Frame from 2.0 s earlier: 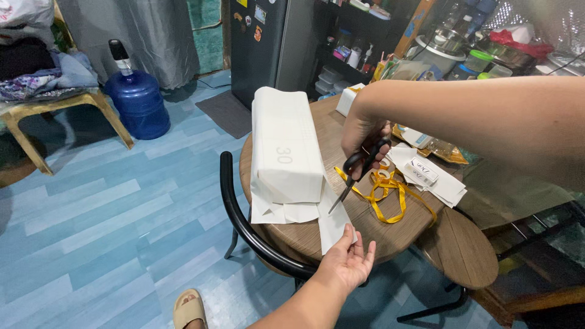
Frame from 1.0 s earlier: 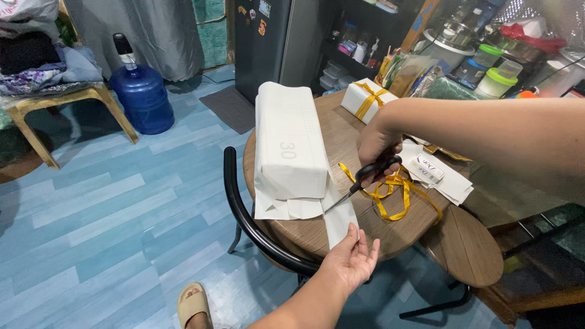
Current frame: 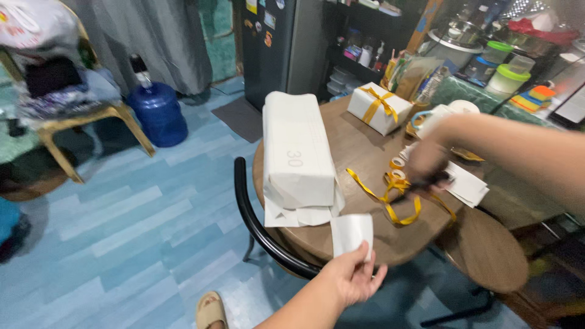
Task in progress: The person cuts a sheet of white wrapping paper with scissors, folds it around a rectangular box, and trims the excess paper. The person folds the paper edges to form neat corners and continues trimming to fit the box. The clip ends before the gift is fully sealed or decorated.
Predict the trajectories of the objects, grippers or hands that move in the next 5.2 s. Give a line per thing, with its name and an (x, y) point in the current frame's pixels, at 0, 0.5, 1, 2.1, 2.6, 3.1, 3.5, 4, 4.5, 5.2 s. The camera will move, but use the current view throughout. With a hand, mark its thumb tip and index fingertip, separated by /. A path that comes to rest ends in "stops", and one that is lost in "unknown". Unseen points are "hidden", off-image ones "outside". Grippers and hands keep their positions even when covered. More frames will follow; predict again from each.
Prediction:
black and red scissors: (411, 190) (373, 218) (367, 206) (367, 189) stops
small square of white paper: (352, 236) (332, 222) (337, 161) (491, 163) (454, 169) (459, 186) hidden hidden hidden hidden
small white soap box: (438, 170) (438, 170) (438, 170) (438, 170) (429, 155) (434, 173) (437, 169) stops
left hand: (366, 243)/(364, 245) (325, 219)/(323, 218) (330, 170)/(330, 159) (408, 181)/(413, 167) (409, 159)/(419, 149) (418, 176)/(424, 170) (419, 165)/(425, 131) (242, 187)/(270, 152) (281, 197)/(303, 162) (277, 159)/(259, 166)
right hand: (416, 196)/(428, 198) (373, 239)/(381, 233) (369, 237)/(379, 231) (499, 169)/(505, 169) (464, 173)/(463, 167) (451, 198)/(440, 186) (461, 187)/(476, 164) (354, 221)/(352, 204) (331, 197)/(333, 185) (354, 175)/(344, 178)

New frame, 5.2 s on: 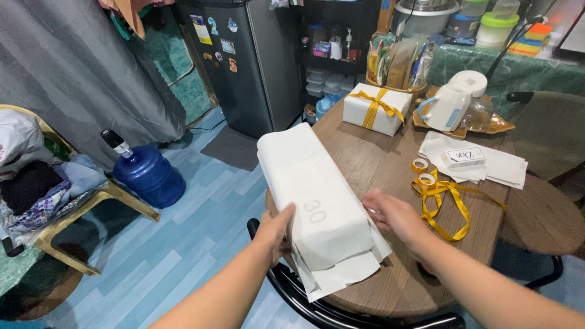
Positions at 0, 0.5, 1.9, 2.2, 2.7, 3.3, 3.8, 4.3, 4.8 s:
left hand: (291, 206)/(273, 214) (293, 233)/(290, 217) (330, 256)/(333, 260) (342, 253)/(341, 267) (339, 247)/(345, 248) (319, 266)/(327, 265) (284, 294)/(298, 275) (300, 276)/(311, 211) (313, 263)/(303, 194)
right hand: (380, 197)/(367, 200) (382, 214)/(370, 214) (381, 257)/(389, 237) (380, 255)/(392, 246) (370, 252)/(378, 244) (361, 251)/(355, 243) (380, 249)/(376, 226) (364, 235)/(361, 202) (359, 236)/(346, 203)

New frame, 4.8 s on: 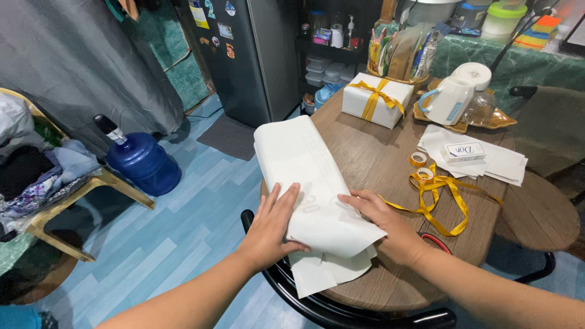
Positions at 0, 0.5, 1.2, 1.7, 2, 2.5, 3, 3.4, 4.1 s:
left hand: (307, 256)/(298, 186) (308, 245)/(267, 188) (311, 250)/(294, 185) (307, 248)/(301, 188) (300, 260)/(301, 191) (276, 164)/(257, 153) (284, 175)/(262, 175) (290, 162)/(284, 150) (316, 187)/(319, 159)
right hand: (355, 230)/(342, 197) (376, 225)/(358, 216) (368, 275)/(359, 252) (350, 277)/(343, 254) (335, 259)/(334, 251) (380, 267)/(374, 263) (340, 190)/(339, 188) (381, 254)/(384, 231) (424, 268)/(425, 249)

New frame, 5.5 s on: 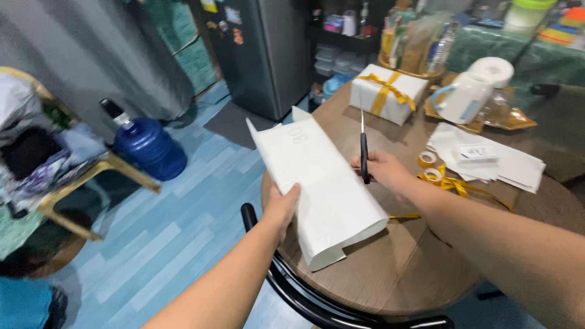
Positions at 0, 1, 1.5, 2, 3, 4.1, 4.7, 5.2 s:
black and red scissors: (364, 146) (388, 167) (425, 310) (413, 307) (405, 299) (402, 289) (396, 278) (395, 271)
left hand: (298, 185)/(283, 181) (299, 201)/(275, 185) (372, 226)/(371, 231) (360, 220)/(356, 227) (318, 184)/(347, 172) (324, 184)/(347, 174) (336, 184)/(341, 167) (337, 184)/(341, 167)
right hand: (357, 159)/(357, 164) (382, 186)/(377, 198) outside outside (420, 317)/outside (411, 305)/outside (405, 293)/(391, 317) (406, 286)/(393, 310)

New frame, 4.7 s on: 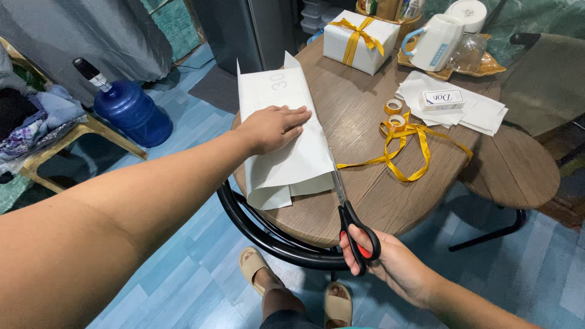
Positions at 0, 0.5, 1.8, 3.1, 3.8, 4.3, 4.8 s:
black and red scissors: (346, 210) (346, 204) (339, 183) (338, 186) (362, 226) (359, 247) (332, 240)
left hand: (300, 130)/(308, 115) (301, 130)/(308, 114) (302, 130)/(309, 116) (302, 130)/(317, 121) (310, 128)/(321, 117) (263, 203)/(273, 209) (281, 189)/(290, 193)
right hand: (355, 223)/(342, 246) (356, 218)/(344, 241) (345, 194)/(338, 216) (343, 200)/(339, 219) (370, 246)/(369, 263) (371, 277)/(371, 288) (344, 259)/(349, 282)

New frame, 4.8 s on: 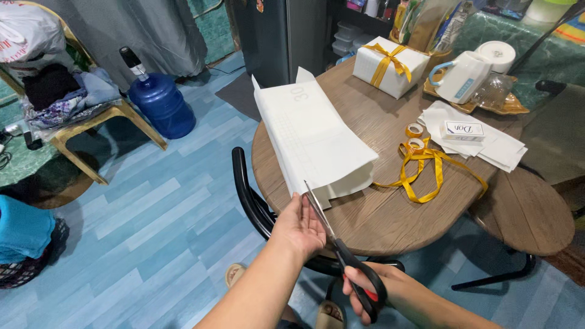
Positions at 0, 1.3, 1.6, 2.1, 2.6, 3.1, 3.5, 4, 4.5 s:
black and red scissors: (339, 247) (328, 234) (324, 225) (323, 219) (320, 211) (317, 205) (315, 201) (314, 197) (312, 193)
left hand: (295, 192)/(303, 197) (300, 192)/(303, 196) (300, 194)/(303, 199) (304, 195)/(305, 201) (306, 197)/(310, 204) (306, 198)/(310, 203) (307, 199)/(312, 203) stops
right hand: (349, 267)/(350, 291) (336, 253)/(338, 272) (334, 245)/(337, 265) (331, 237)/(337, 257) (331, 227)/(333, 247) (325, 221)/(331, 241) (323, 215)/(327, 235) (320, 211)/(324, 229) (317, 206)/(321, 222)

